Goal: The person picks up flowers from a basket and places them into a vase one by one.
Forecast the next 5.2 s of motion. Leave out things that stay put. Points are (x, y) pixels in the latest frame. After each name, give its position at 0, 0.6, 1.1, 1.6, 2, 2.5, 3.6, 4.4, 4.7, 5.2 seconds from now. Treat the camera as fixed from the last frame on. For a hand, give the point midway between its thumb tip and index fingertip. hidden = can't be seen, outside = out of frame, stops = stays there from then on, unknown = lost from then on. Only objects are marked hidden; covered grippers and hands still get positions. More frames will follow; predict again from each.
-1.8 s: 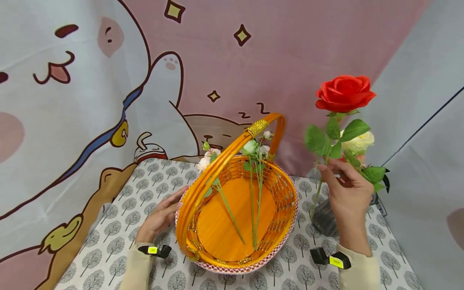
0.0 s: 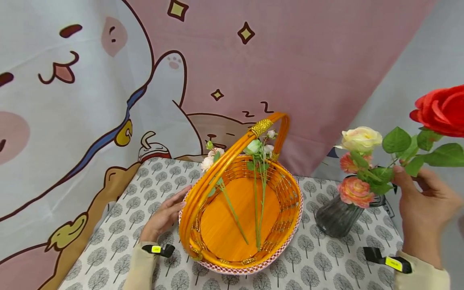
red rose: (439, 119) (401, 156) (385, 156) (373, 159) (374, 160) (373, 163) (370, 169) stops
right hand: (409, 164) (388, 184) (381, 187) (378, 186) (376, 192) (381, 196) (385, 191) (352, 196) (338, 196) (295, 186)

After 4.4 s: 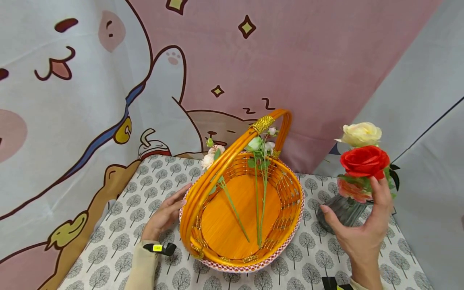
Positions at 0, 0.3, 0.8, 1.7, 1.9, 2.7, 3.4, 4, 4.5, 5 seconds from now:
peach rose sprig: (215, 166) (215, 166) (215, 166) (215, 166) (215, 166) (215, 166) (215, 165) (219, 158) (236, 152) (239, 151)
right hand: (355, 195) (341, 195) (297, 185) (246, 176) (244, 178) (239, 194) (237, 195) (240, 194) (240, 190) (243, 187)

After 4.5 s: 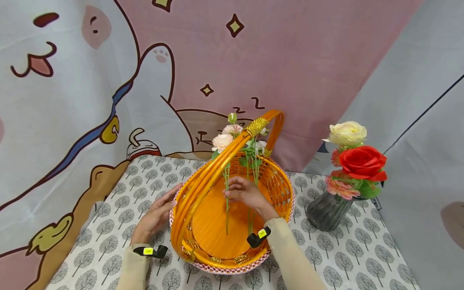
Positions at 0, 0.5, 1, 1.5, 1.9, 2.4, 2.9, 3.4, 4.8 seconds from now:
peach rose sprig: (226, 151) (230, 150) (239, 150) (245, 154) (255, 161) (278, 164) (316, 153) (359, 129) hidden
right hand: (231, 189) (233, 186) (244, 178) (266, 184) (289, 194) (318, 200) (341, 199) (372, 181) unknown

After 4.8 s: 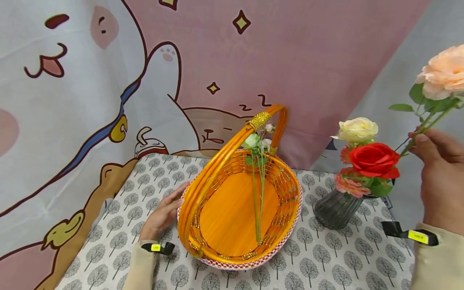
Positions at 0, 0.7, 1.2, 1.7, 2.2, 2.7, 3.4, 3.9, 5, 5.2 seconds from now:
peach rose sprig: hidden (450, 97) (457, 97) (439, 118) (421, 134) (410, 142) (421, 147) (424, 152) (420, 155) (418, 158)

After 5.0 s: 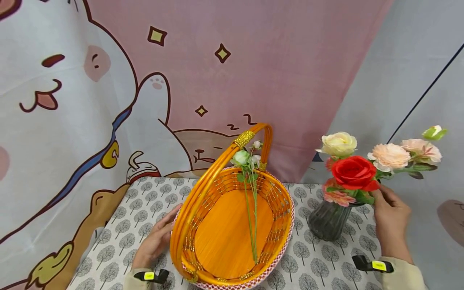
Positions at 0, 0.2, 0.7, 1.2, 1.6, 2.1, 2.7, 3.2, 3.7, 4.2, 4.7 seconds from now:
peach rose sprig: (395, 160) (393, 163) (388, 168) stops
right hand: (379, 184) (377, 186) (375, 191) (387, 194) (391, 195) (376, 201) (317, 203) (286, 194) (269, 180) (262, 181) (261, 190)

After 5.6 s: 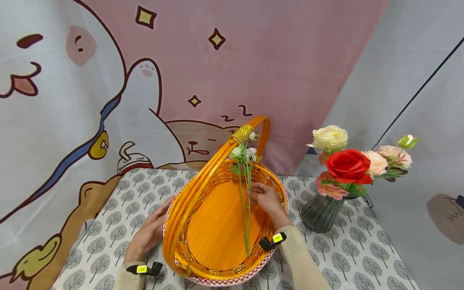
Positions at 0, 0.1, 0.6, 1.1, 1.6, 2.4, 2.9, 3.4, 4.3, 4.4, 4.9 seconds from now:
pale pinkish-white flower sprig: (248, 172) (248, 172) (246, 168) (244, 166) (243, 171) (262, 167) (278, 144) (304, 136) (411, 95) (417, 89) (424, 69)
right hand: (253, 188) (253, 188) (251, 186) (249, 188) (244, 195) (254, 200) (277, 179) (311, 182) (404, 147) (409, 139) (411, 105)

